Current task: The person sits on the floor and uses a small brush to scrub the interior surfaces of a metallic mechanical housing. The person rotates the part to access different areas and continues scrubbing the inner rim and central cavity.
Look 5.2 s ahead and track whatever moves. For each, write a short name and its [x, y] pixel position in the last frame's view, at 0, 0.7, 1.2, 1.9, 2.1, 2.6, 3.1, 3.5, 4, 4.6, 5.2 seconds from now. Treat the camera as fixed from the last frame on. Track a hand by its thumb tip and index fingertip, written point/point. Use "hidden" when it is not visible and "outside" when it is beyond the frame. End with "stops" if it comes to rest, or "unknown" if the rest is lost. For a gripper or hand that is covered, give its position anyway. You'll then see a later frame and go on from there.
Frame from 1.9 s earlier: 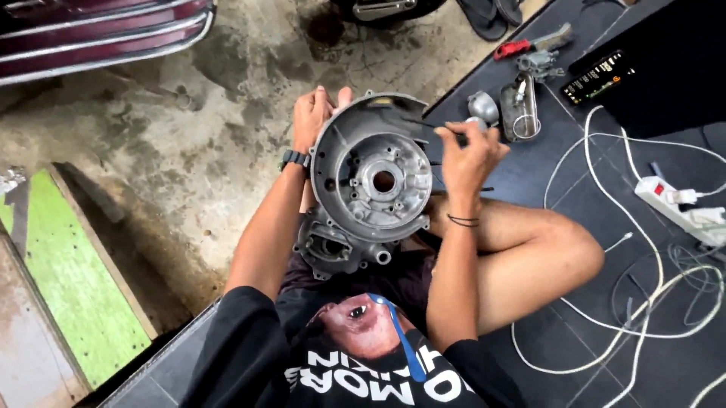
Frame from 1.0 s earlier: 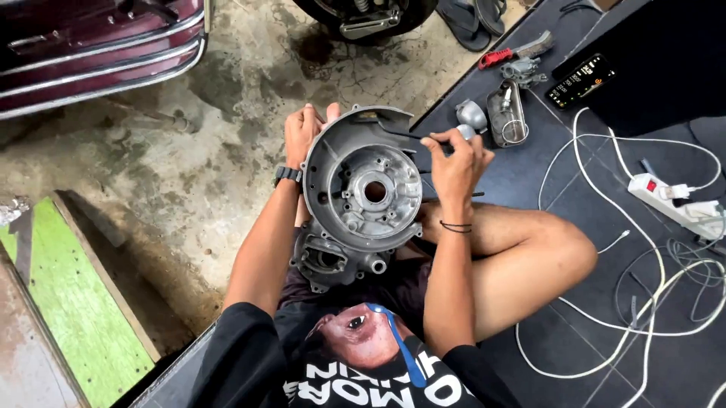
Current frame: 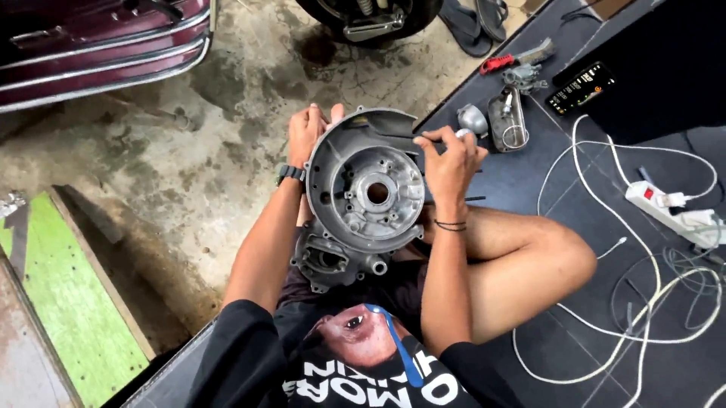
small black wire brush: [406, 136] [410, 136] [395, 139] [389, 143] [418, 135] [393, 140] [418, 133] [414, 134] [401, 135] [399, 139] [422, 132]
right hand: [413, 141]/[426, 141] [416, 141]/[429, 141] [400, 142]/[415, 141] [398, 143]/[411, 142] [427, 139]/[439, 139] [401, 143]/[415, 140] [425, 138]/[439, 137] [423, 138]/[434, 137] [407, 136]/[420, 135] [411, 138]/[424, 138] [430, 135]/[443, 136]

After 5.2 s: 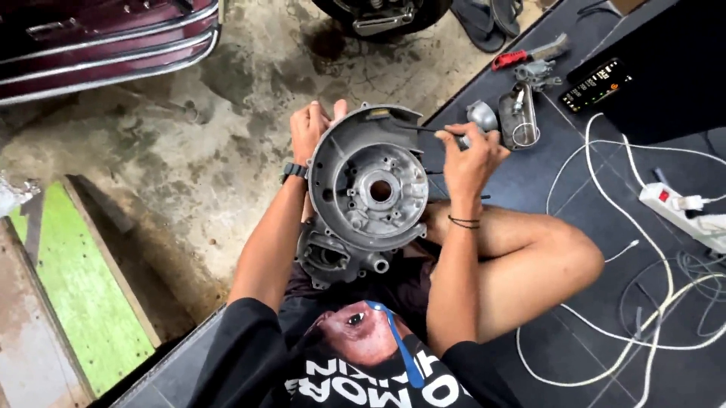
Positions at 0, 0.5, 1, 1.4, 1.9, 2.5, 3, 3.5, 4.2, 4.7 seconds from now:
small black wire brush: [427, 129] [404, 136] [420, 129] [421, 131] [390, 136] [425, 131] [399, 136] [434, 134] [412, 140] [398, 136]
right hand: [435, 132]/[448, 134] [411, 139]/[426, 139] [429, 133]/[441, 133] [430, 135]/[440, 134] [398, 131]/[404, 132] [432, 131]/[435, 134] [409, 133]/[412, 133] [446, 132]/[447, 134] [423, 137]/[422, 140] [417, 126]/[426, 133]

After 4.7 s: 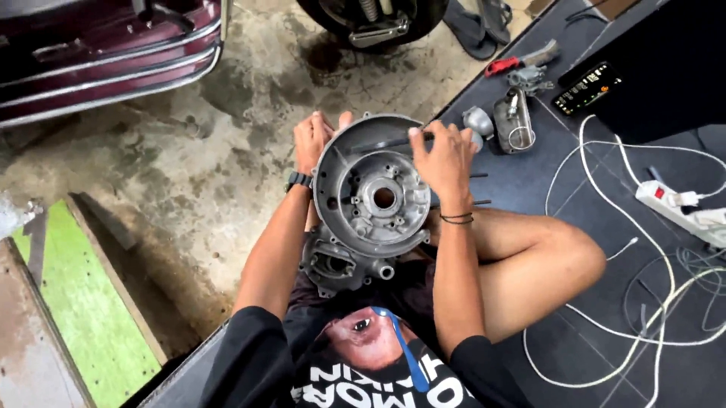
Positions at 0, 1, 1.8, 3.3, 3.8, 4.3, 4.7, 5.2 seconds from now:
small black wire brush: [397, 142] [374, 149] [377, 143] [360, 165] [366, 154] [374, 146] [373, 149] [366, 151]
right hand: [415, 131]/[424, 138] [376, 138]/[398, 140] [381, 133]/[405, 136] [360, 160]/[383, 152] [367, 149]/[388, 143] [376, 138]/[398, 138] [374, 143]/[397, 140] [367, 146]/[389, 139]

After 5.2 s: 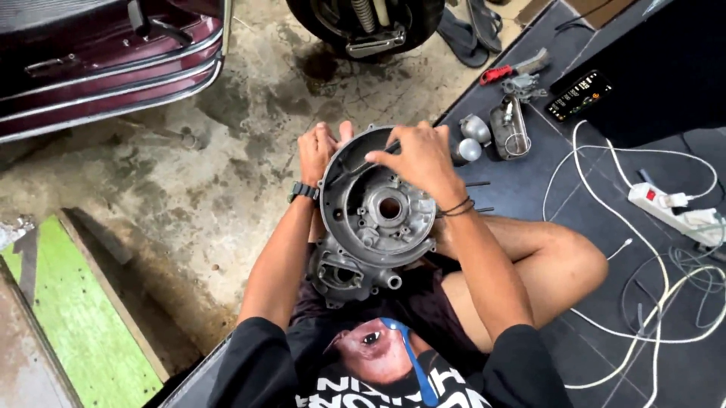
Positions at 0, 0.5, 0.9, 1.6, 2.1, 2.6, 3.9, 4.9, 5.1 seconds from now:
small black wire brush: [369, 163] [363, 162] [357, 138] [351, 149] [359, 162] [357, 162] [360, 159] [380, 138] [387, 134]
right hand: [370, 158]/[391, 151] [359, 160]/[377, 141] [350, 129]/[367, 107] [337, 143]/[360, 124] [352, 155]/[370, 132] [352, 156]/[370, 137] [353, 150]/[374, 133] [379, 126]/[405, 116] [388, 123]/[412, 112]

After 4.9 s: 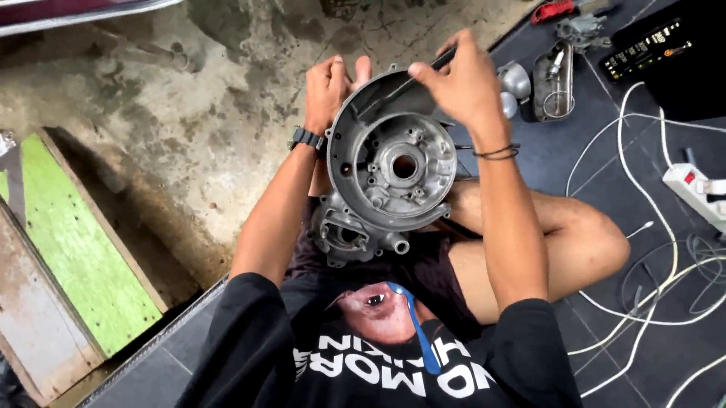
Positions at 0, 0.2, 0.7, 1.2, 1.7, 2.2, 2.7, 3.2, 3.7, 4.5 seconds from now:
small black wire brush: [407, 83] [417, 78] [390, 96] [407, 85] [430, 73] [405, 85] [410, 77] [402, 77] [392, 81] [394, 82]
left hand: [338, 59]/[340, 87] [340, 57]/[344, 86] [339, 59]/[344, 86] [313, 66]/[329, 64] [334, 175]/[337, 167] [337, 171]/[335, 143] [337, 171]/[345, 154] [337, 169]/[338, 142] stops
right hand: [408, 67]/[441, 56] [420, 65]/[451, 53] [382, 83]/[413, 65] [412, 70]/[443, 67] [435, 55]/[464, 52] [406, 71]/[433, 63] [409, 58]/[437, 53] [401, 59]/[428, 52] [382, 65]/[416, 54] [384, 66]/[422, 58]

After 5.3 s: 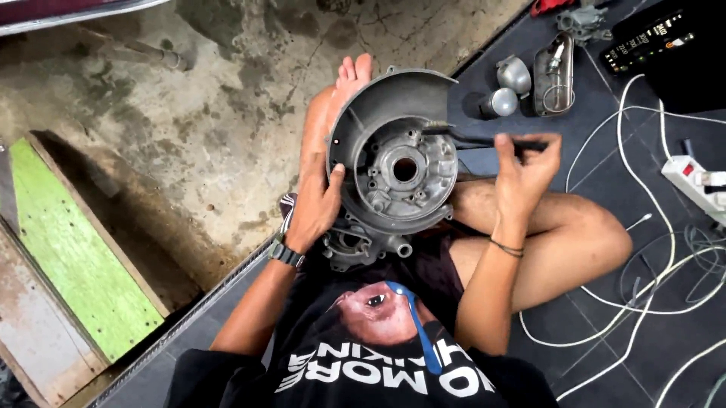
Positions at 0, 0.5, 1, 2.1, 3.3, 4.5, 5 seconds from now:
small black wire brush: [485, 141] [462, 147] [442, 142] [430, 153] [441, 147] [451, 136] [431, 142]
left hand: [341, 164]/[335, 138] [359, 104]/[349, 85] [386, 88]/[371, 78] [375, 81]/[363, 83] [376, 80]/[365, 81] [379, 81]/[368, 84] [377, 78]/[364, 87]
right hand: [500, 133]/[527, 138] [463, 150]/[481, 141] [442, 146]/[462, 145] [428, 158]/[443, 155] [436, 148]/[457, 153] [448, 139]/[470, 140] [429, 143]/[452, 145]

